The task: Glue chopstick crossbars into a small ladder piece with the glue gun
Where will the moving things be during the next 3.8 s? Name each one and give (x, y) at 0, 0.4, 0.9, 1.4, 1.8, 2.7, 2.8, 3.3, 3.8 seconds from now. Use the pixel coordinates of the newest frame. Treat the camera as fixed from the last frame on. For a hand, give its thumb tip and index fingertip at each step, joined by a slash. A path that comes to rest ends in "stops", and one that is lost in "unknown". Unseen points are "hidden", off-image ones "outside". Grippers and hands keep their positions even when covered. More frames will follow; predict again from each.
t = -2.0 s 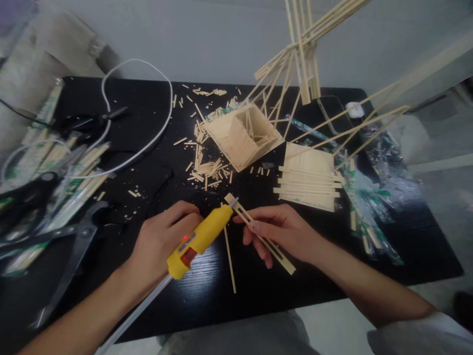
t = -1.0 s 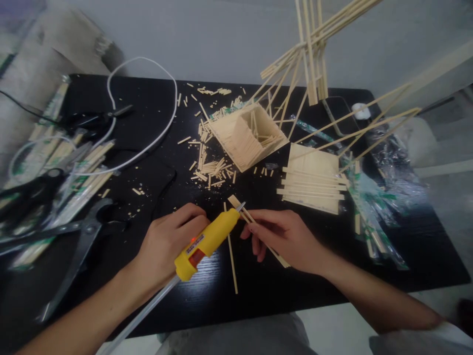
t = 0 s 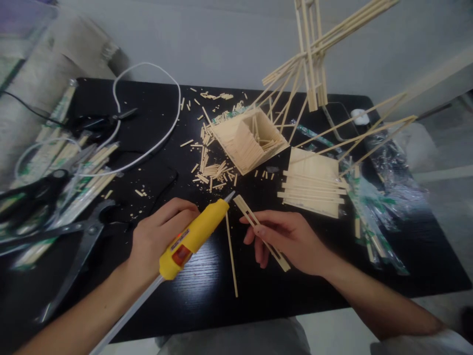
yellow hot glue gun: (194, 237) (199, 241) (207, 246) (208, 244) (210, 249) (191, 211) (198, 217) (185, 210) (193, 209)
small chopstick ladder piece: (262, 233) (266, 237) (264, 238) (265, 239) (270, 242) (261, 233) (260, 238) (251, 231) (249, 231)
left hand: (190, 224)/(200, 224) (197, 228)/(204, 228) (203, 231)/(208, 233) (203, 233)/(208, 235) (200, 233)/(207, 235) (209, 211)/(198, 213) (211, 214)/(203, 213) (204, 211)/(198, 206) (211, 215)/(201, 218)
right hand: (251, 227)/(238, 222) (253, 226)/(238, 227) (251, 227)/(236, 226) (250, 224)/(238, 227) (257, 223)/(247, 234) (249, 222)/(240, 225) (248, 224)/(240, 227) (246, 220)/(248, 218) (242, 229)/(246, 224)

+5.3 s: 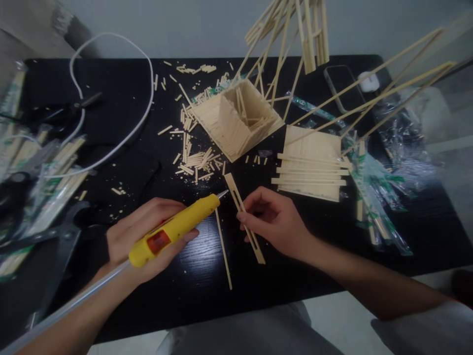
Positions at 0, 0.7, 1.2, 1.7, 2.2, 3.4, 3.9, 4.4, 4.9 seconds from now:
yellow hot glue gun: (175, 229) (202, 261) (207, 264) (209, 263) (178, 239) (181, 228) (182, 230) (179, 229) (176, 228)
small chopstick ladder piece: (245, 219) (249, 203) (250, 203) (250, 202) (249, 205) (238, 220) stops
left hand: (192, 225)/(189, 218) (210, 258)/(210, 242) (206, 261)/(209, 247) (206, 253)/(211, 248) (197, 235)/(194, 226) (194, 228)/(191, 220) (198, 228)/(193, 220) (192, 227)/(190, 219) (191, 226)/(188, 218)
right hand: (230, 222)/(246, 214) (237, 208)/(253, 206) (237, 209)/(254, 206) (236, 207)/(255, 205) (242, 202)/(250, 202) (233, 217)/(226, 211) (234, 222)/(234, 210) (232, 228)/(235, 209) (233, 229)/(235, 210)

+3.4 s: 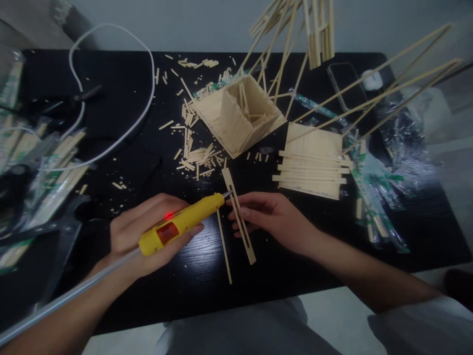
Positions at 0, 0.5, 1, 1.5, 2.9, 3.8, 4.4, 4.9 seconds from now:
yellow hot glue gun: (182, 223) (183, 224) (180, 223) (177, 223) (182, 227) (181, 229) (179, 228) (186, 236)
small chopstick ladder piece: (239, 216) (242, 220) (241, 216) (241, 217) (244, 213) (243, 213) (243, 212) (254, 198)
left hand: (194, 223)/(191, 215) (199, 223)/(194, 215) (193, 222)/(191, 214) (192, 221)/(189, 213) (196, 224)/(193, 215) (196, 224)/(194, 214) (193, 222)/(193, 214) (203, 235)/(201, 221)
right hand: (234, 212)/(227, 207) (234, 217)/(234, 206) (233, 223)/(236, 205) (234, 224)/(236, 206) (231, 223)/(236, 203) (231, 233)/(233, 199) (234, 238)/(237, 205) (242, 210)/(245, 193)

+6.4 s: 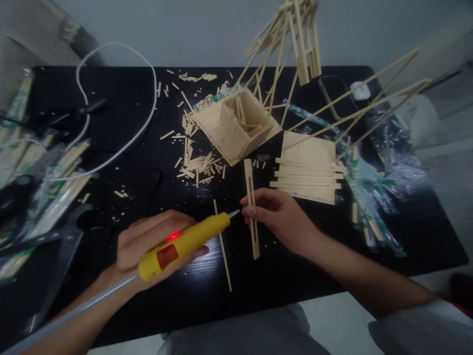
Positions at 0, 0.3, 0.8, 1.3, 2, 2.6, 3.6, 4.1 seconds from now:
yellow hot glue gun: (185, 245) (177, 234) (180, 235) (185, 237) (185, 238) (186, 239) (188, 239) (184, 234)
small chopstick ladder piece: (252, 209) (246, 215) (244, 220) stops
left hand: (206, 245)/(201, 232) (193, 232)/(192, 224) (197, 231)/(196, 224) (202, 233)/(198, 225) (202, 236)/(198, 226) (201, 236)/(198, 226) (202, 236)/(198, 226) (199, 232)/(195, 225)
right hand: (239, 212)/(241, 204) (234, 217)/(234, 211) (231, 222)/(230, 213) (232, 222)/(228, 215) (233, 222)/(227, 216) (232, 222)/(228, 216) (229, 229)/(233, 217) (229, 227)/(232, 214)

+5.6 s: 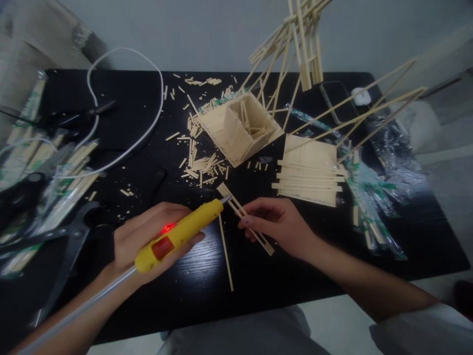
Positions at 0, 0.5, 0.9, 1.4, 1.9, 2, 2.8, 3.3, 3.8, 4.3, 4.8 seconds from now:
yellow hot glue gun: (180, 235) (178, 236) (174, 231) (167, 221) (172, 228) (173, 228) (165, 212) (175, 204) (175, 205) (175, 206) (178, 206)
small chopstick ladder piece: (246, 219) (254, 230) (254, 229) (250, 223) (248, 221) (248, 221) (247, 215) (250, 206) stops
left hand: (199, 229)/(196, 223) (198, 228)/(194, 221) (198, 227)/(192, 221) (187, 214)/(183, 213) (190, 219)/(183, 215) (190, 220)/(183, 214) (183, 212)/(185, 211) (189, 206)/(185, 203) (188, 207)/(187, 202) (188, 208)/(187, 203) (190, 209)/(189, 205)
right hand: (237, 225)/(238, 217) (245, 222)/(235, 227) (243, 220)/(235, 225) (244, 217)/(237, 220) (242, 216)/(237, 219) (242, 216)/(237, 219) (247, 207)/(245, 202) (251, 197)/(252, 193) (251, 199)/(252, 196) stops

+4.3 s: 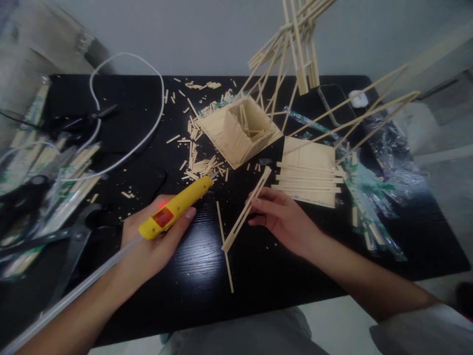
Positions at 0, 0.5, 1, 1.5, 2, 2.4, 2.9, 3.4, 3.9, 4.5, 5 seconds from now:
yellow hot glue gun: (176, 208) (179, 208) (180, 209) (179, 209) (169, 213) (175, 225) (180, 226) (181, 226) (181, 226) (179, 226) (178, 224)
small chopstick ladder piece: (246, 208) (247, 208) (247, 209) (248, 207) (251, 203) (255, 199) stops
left hand: (189, 209)/(188, 205) (190, 211)/(190, 207) (191, 211)/(191, 208) (192, 212)/(190, 209) (178, 219)/(187, 228) (182, 233)/(184, 247) (188, 234)/(183, 248) (190, 236)/(186, 245) (191, 234)/(187, 244) (189, 233)/(184, 246) (186, 231)/(184, 243)
right hand: (250, 200)/(251, 197) (249, 201)/(251, 199) (249, 201)/(251, 199) (252, 197)/(253, 197) (257, 190)/(258, 193) (260, 188)/(262, 191) stops

